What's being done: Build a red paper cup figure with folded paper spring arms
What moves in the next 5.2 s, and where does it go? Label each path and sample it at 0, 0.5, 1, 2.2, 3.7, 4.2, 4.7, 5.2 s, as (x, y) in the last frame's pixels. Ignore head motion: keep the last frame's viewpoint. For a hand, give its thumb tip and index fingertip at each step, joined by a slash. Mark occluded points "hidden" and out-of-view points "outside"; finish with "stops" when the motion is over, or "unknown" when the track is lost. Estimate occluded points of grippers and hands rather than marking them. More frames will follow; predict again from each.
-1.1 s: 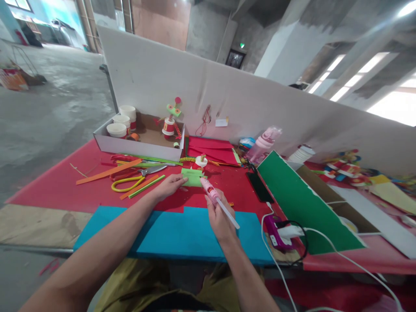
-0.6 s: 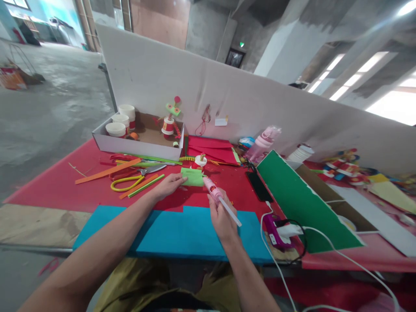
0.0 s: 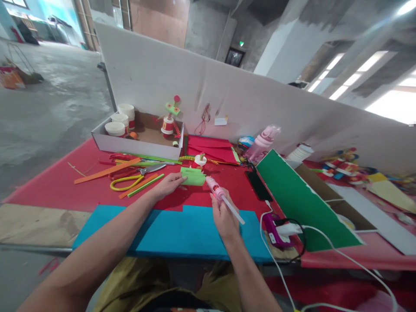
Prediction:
light green paper piece: (192, 177) (191, 176) (190, 173) (194, 166) (194, 181) stops
pink hot glue gun: (216, 190) (233, 184) (242, 183) (241, 188) stops
left hand: (189, 178)/(192, 182) (186, 174)/(189, 173) (184, 172)/(188, 170) (183, 168)/(178, 165) (185, 176)/(190, 174) stops
right hand: (213, 195)/(215, 190) (228, 189)/(222, 192) (237, 184)/(238, 192) (203, 170)/(199, 171) (200, 179)/(201, 179) (199, 178)/(200, 179) (204, 177)/(204, 179) (203, 175)/(201, 177)

